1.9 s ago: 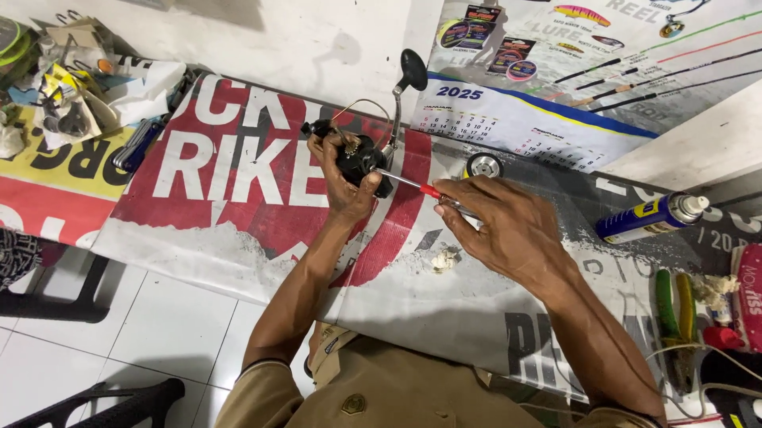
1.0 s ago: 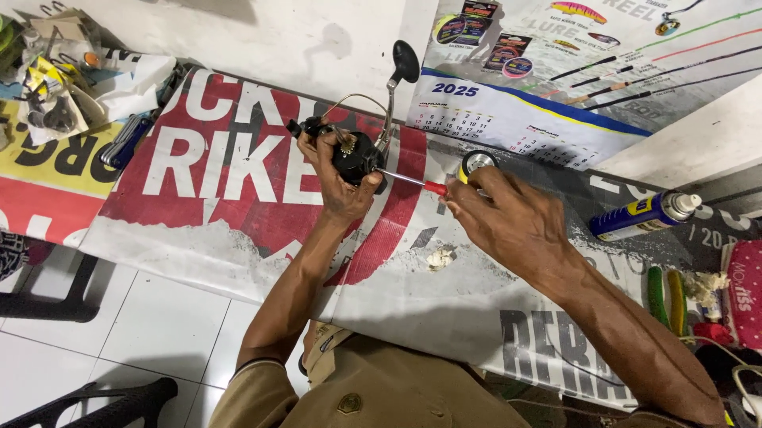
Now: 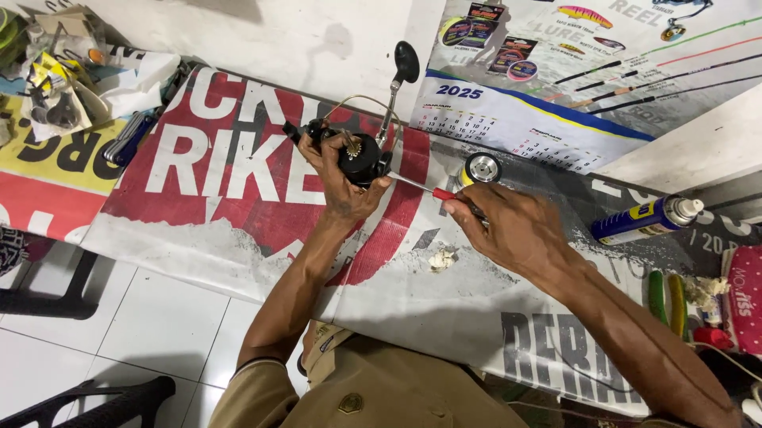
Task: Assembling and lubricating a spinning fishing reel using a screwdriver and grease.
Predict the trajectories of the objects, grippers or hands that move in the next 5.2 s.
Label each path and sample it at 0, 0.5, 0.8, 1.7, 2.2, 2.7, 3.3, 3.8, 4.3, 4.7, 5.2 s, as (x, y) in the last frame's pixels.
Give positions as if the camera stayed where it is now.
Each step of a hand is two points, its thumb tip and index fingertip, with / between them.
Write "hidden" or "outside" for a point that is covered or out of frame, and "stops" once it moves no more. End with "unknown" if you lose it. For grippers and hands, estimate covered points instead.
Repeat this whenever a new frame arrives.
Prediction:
black spinning fishing reel: (361, 157) (362, 158) (364, 160) (370, 172) (385, 178) (384, 187) (373, 179) (391, 168) (409, 184) (405, 197) (411, 195)
red-collared screwdriver: (443, 195) (450, 196) (451, 202) (446, 221) (441, 214) (395, 162) (391, 181) (409, 207) (466, 171) (437, 184) (444, 178)
left hand: (393, 185)/(358, 150) (394, 186)/(356, 151) (402, 188)/(360, 154) (406, 207)/(365, 163) (369, 187)/(386, 159) (371, 189)/(394, 154) (363, 204)/(377, 158) (376, 175)/(366, 140) (428, 247)/(387, 176) (380, 236)/(377, 212) (420, 157)/(425, 153)
right hand: (450, 207)/(461, 203) (454, 207)/(467, 194) (455, 214)/(464, 200) (444, 228)/(456, 214) (429, 207)/(441, 185) (391, 170)/(392, 139) (383, 180)/(411, 142) (394, 194)/(410, 176) (441, 169)/(445, 162) (420, 185)/(428, 176) (424, 180)/(430, 171)

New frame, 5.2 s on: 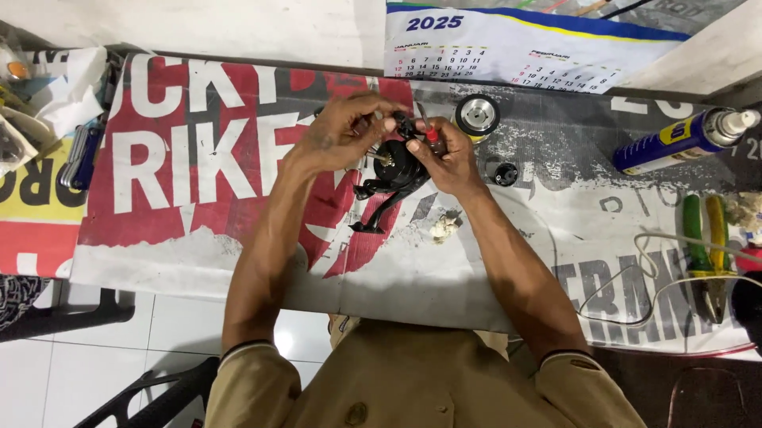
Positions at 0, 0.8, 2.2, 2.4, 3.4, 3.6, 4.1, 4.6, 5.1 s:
black spinning fishing reel: (396, 166) (394, 165) (399, 161) (401, 161) (390, 171) (383, 181) (356, 184) (354, 186) (363, 188)
red-collared screwdriver: (432, 136) (435, 117) (435, 101) (444, 99) (381, 145) (371, 156) (353, 161) (358, 153) (405, 107)
left hand: (394, 123)/(401, 116) (390, 120)/(401, 106) (396, 118)/(408, 104) (396, 118)/(409, 106) (374, 179)/(374, 160) (361, 194)/(363, 176) (348, 191)/(330, 159) (355, 193)/(346, 175) (346, 202)/(347, 184)
right hand: (410, 143)/(415, 130) (412, 129)/(409, 120) (417, 123)/(416, 118) (420, 124)/(420, 117) (383, 184)/(392, 165) (372, 194)/(379, 169) (354, 195)/(363, 168) (367, 197)/(360, 175) (394, 152)/(392, 146)

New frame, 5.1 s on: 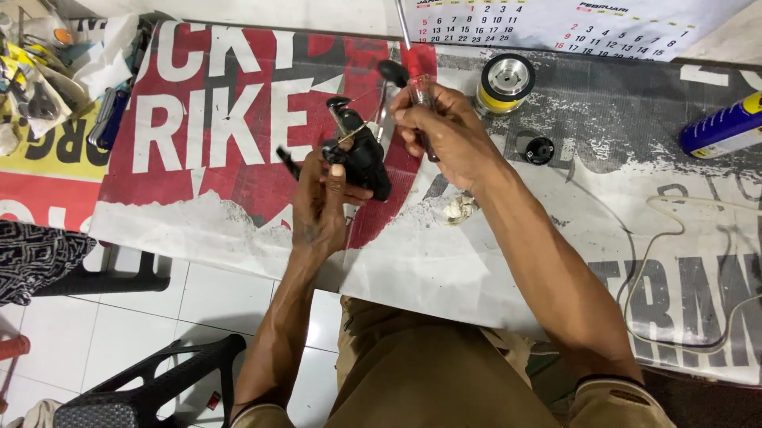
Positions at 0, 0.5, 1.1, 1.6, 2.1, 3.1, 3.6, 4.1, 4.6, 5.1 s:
black spinning fishing reel: (361, 156) (366, 162) (366, 157) (369, 155) (373, 141) (399, 130) (399, 124) stops
red-collared screwdriver: (413, 63) (351, 108) (341, 100) (342, 103) (422, 67) (482, 125) (464, 117) (437, 97) (428, 87) (431, 89)
left hand: (337, 167)/(346, 152) (349, 160)/(356, 123) (349, 150)/(365, 122) (353, 148)/(367, 135) (361, 152)/(369, 130) (383, 139)/(383, 127) (378, 126)/(381, 117) (398, 154)/(382, 122) (392, 134)/(382, 131) (391, 134)/(384, 119)
right hand: (399, 117)/(397, 110) (343, 144)/(370, 146) (343, 130)/(376, 134) (348, 130)/(379, 137) (407, 111)/(405, 123) (453, 166)/(450, 147) (439, 146)/(432, 133) (413, 126)/(411, 118) (405, 129)/(406, 122) (404, 132)/(409, 120)

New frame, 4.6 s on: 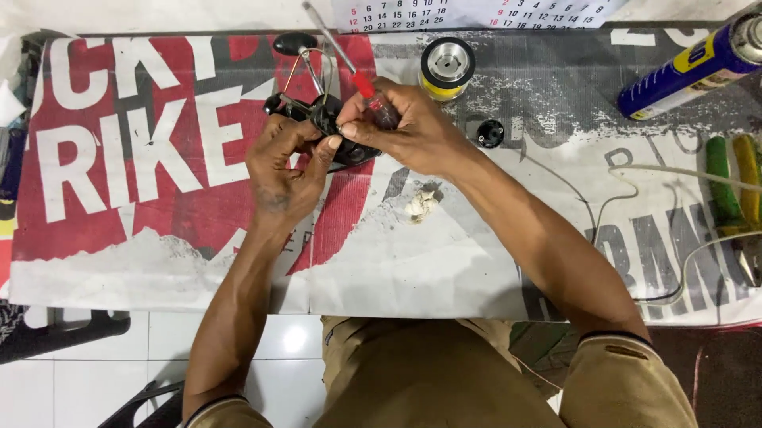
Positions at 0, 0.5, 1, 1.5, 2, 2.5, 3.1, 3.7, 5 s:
red-collared screwdriver: (363, 84) (368, 85) (360, 75) (345, 68) (390, 110) (405, 145) stops
right hand: (346, 132)/(346, 124) (347, 135)/(350, 121) (343, 132)/(349, 113) (345, 133)/(350, 114) (402, 133)/(392, 77) (434, 156)/(418, 144) (432, 159)/(409, 140) (431, 150)/(407, 139) (417, 159)/(424, 123)

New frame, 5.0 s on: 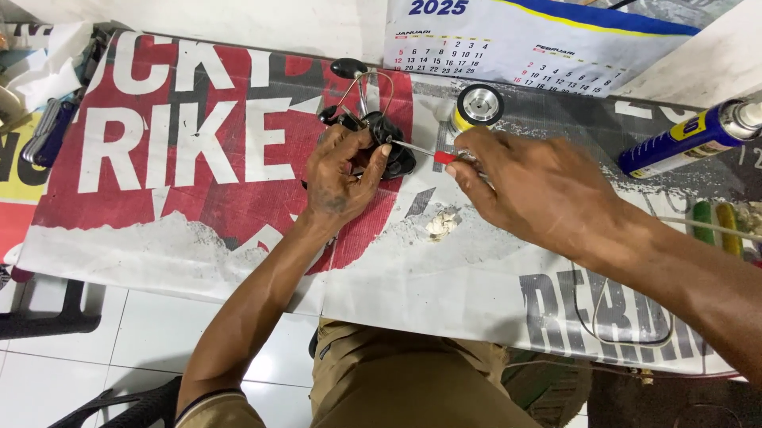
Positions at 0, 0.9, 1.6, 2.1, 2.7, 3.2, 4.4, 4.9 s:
black spinning fishing reel: (386, 141) (385, 142) (385, 142) (397, 146) (402, 146) (400, 141) (405, 139) (404, 136)
red-collared screwdriver: (445, 157) (450, 153) (445, 154) (435, 170) (492, 193) (487, 224) (459, 124) (445, 125)
left hand: (383, 145)/(373, 140) (386, 148)/(378, 137) (385, 147)/(380, 139) (396, 160)/(394, 149) (391, 146)/(381, 145) (382, 154)/(370, 149) (401, 150)/(393, 148) (408, 149)/(396, 144)
right hand: (459, 170)/(465, 143) (457, 163)/(495, 171) (454, 171)/(479, 152) (490, 184)/(465, 163) (505, 222)/(505, 205) (492, 233)/(491, 227) (436, 149)/(434, 141) (424, 145)/(423, 136)

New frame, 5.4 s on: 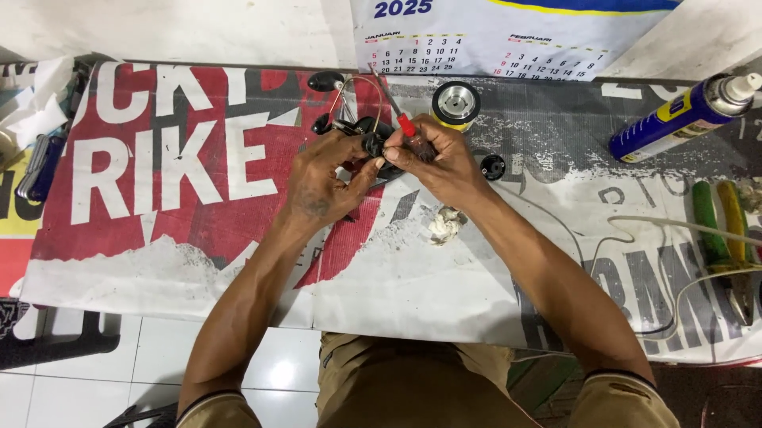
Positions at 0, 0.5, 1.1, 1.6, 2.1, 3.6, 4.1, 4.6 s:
red-collared screwdriver: (406, 125) (420, 117) (387, 213) (386, 229) stops
left hand: (377, 159)/(368, 152) (343, 146)/(353, 151) (333, 151)/(325, 146) (348, 151)/(344, 133) (378, 162)/(371, 154) (387, 158)/(374, 144) (385, 160)/(382, 138) (385, 152)/(385, 125)
right hand: (387, 156)/(390, 146) (404, 150)/(408, 145) (413, 222)/(408, 218) (410, 233)/(401, 220) (390, 170)/(388, 136) (388, 158)/(383, 139) (389, 158)/(386, 139) (384, 154)/(380, 135)

